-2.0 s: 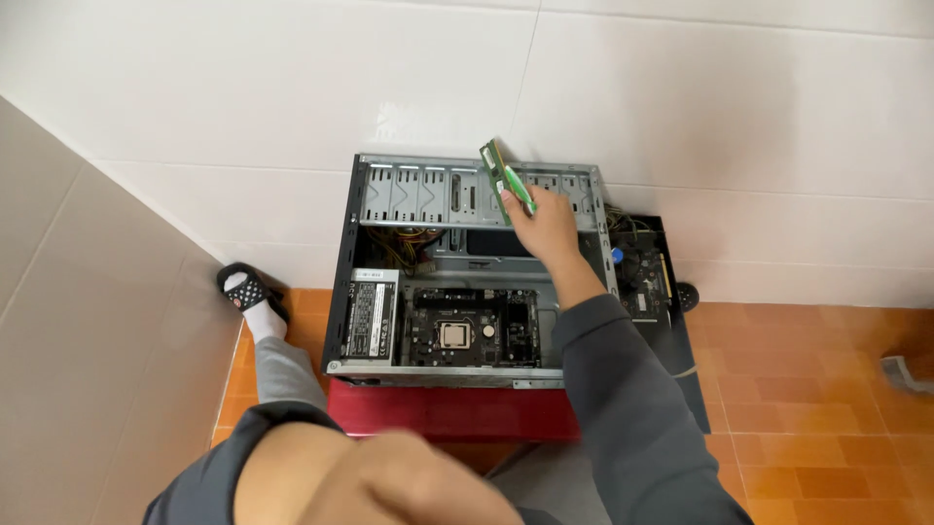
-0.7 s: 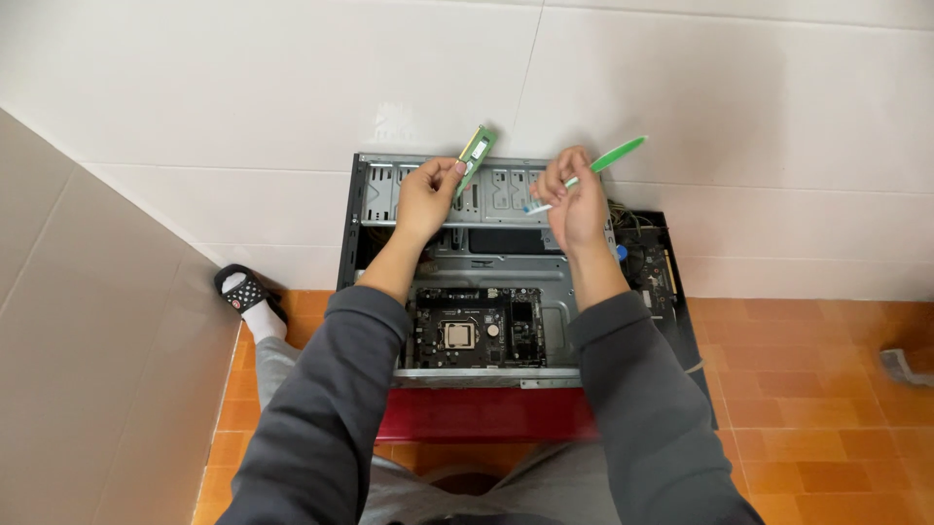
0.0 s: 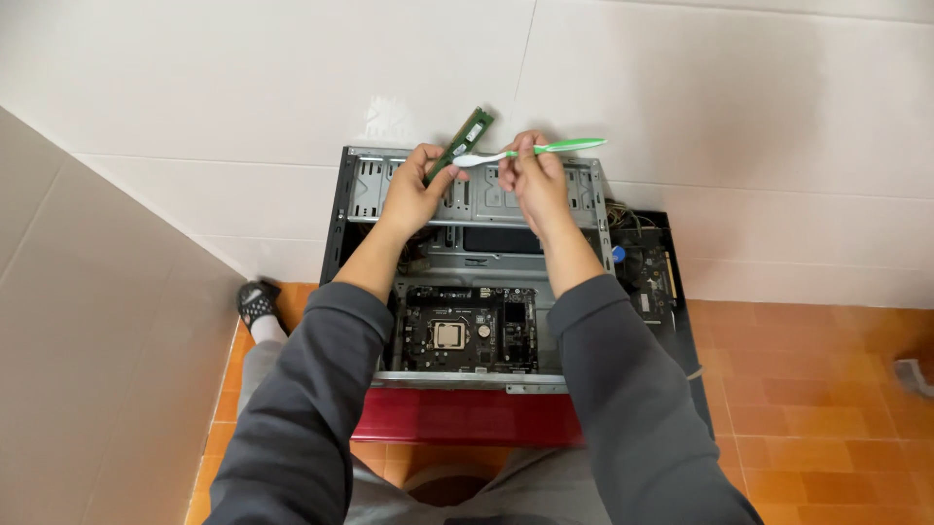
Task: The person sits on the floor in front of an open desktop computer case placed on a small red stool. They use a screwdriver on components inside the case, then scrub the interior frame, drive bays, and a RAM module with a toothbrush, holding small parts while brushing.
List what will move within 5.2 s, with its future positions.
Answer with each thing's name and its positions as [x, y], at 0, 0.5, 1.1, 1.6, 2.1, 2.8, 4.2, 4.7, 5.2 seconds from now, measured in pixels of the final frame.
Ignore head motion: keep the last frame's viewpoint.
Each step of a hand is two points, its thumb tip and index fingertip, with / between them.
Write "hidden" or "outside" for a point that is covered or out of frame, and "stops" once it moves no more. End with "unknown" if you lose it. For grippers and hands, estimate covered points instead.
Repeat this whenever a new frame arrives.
green RAM module: [458, 146] [474, 167] stops
green and white toothbrush: [530, 152] [539, 157] [561, 154] [554, 155] [521, 167] [537, 159] [535, 157] [550, 155] [543, 155]
left hand: [458, 169]/[456, 160] [469, 179]/[470, 170] [462, 181]/[471, 183] [461, 181]/[464, 181] [463, 188]/[467, 173] [462, 185]/[468, 171] [465, 184]/[465, 186] [466, 184]/[469, 183] [464, 187]/[472, 180]
right hand: [528, 136]/[515, 146] [539, 140]/[525, 151] [557, 139]/[539, 150] [554, 139]/[538, 150] [529, 146]/[509, 163] [542, 143]/[526, 155] stops

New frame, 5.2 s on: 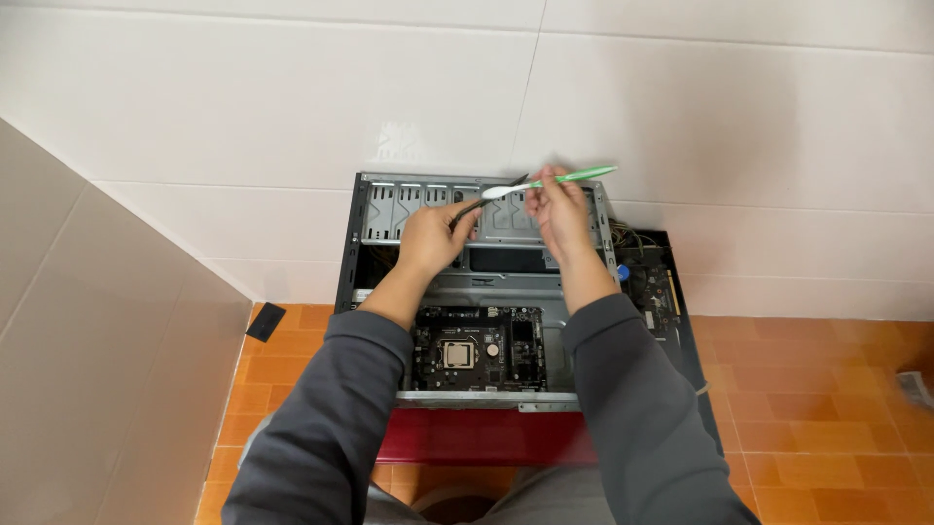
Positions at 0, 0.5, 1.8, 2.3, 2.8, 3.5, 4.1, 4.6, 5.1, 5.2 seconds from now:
green RAM module: [487, 198] [485, 205] [488, 197] [487, 199] [486, 197] [483, 197] [472, 191] [470, 186] stops
green and white toothbrush: [549, 181] [536, 187] [533, 188] [540, 183] [564, 178] [550, 179] [558, 175] [540, 182] [564, 176] [573, 173]
left hand: [474, 213]/[481, 207] [478, 216]/[480, 229] [472, 216]/[480, 202] [473, 213]/[482, 201] [474, 211]/[480, 201] [468, 203]/[474, 207] [449, 189]/[459, 226] [441, 182]/[457, 220] stops
right hand: [546, 167]/[537, 176] [535, 170]/[526, 180] [535, 170]/[526, 180] [542, 167]/[530, 178] [563, 162]/[549, 172] [554, 165]/[543, 173] [564, 164]/[546, 169] [552, 166]/[535, 174] [568, 165]/[551, 170] [576, 161]/[562, 164]

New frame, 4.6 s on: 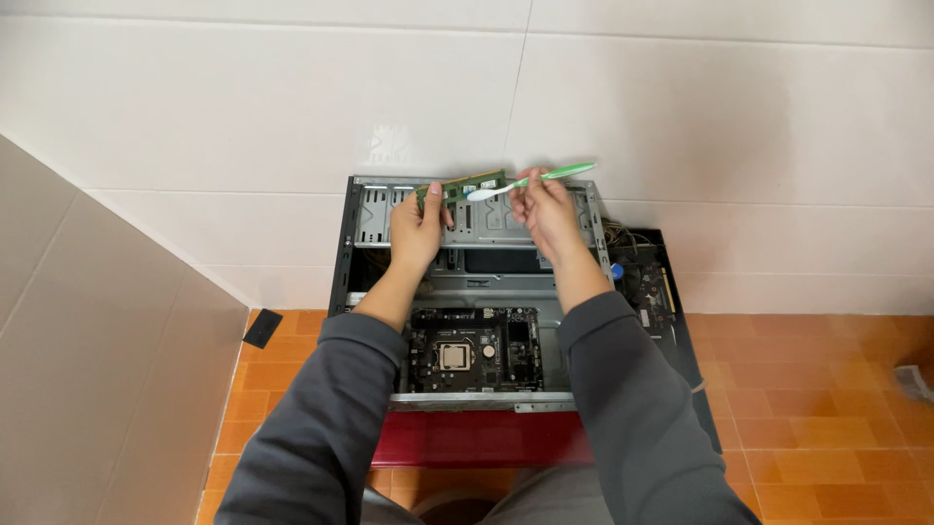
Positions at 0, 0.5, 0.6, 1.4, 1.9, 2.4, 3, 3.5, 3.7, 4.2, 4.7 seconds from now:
green RAM module: [461, 187] [453, 182] [456, 184] [460, 190] [460, 189] [466, 188] [479, 193] stops
green and white toothbrush: [531, 181] [555, 175] [564, 171] [550, 175] [558, 174] [569, 176] [528, 181] [521, 185] [539, 180] [516, 187] [510, 190]
left hand: [432, 183]/[448, 221] [425, 181]/[442, 219] [426, 181]/[442, 219] [435, 185]/[448, 224] [435, 184]/[447, 221] [442, 190]/[456, 202] [463, 206]/[468, 197] [460, 207]/[467, 196] [461, 207]/[466, 196] [467, 211]/[470, 201] [466, 210]/[473, 202]
right hand: [542, 165]/[526, 173] [558, 164]/[542, 169] [566, 160]/[552, 163] [566, 159]/[548, 167] [564, 157]/[551, 165] [574, 159]/[563, 168] [533, 164]/[522, 175] [523, 169]/[516, 179] [541, 164]/[531, 175] [521, 169]/[515, 179] [513, 177]/[506, 184]

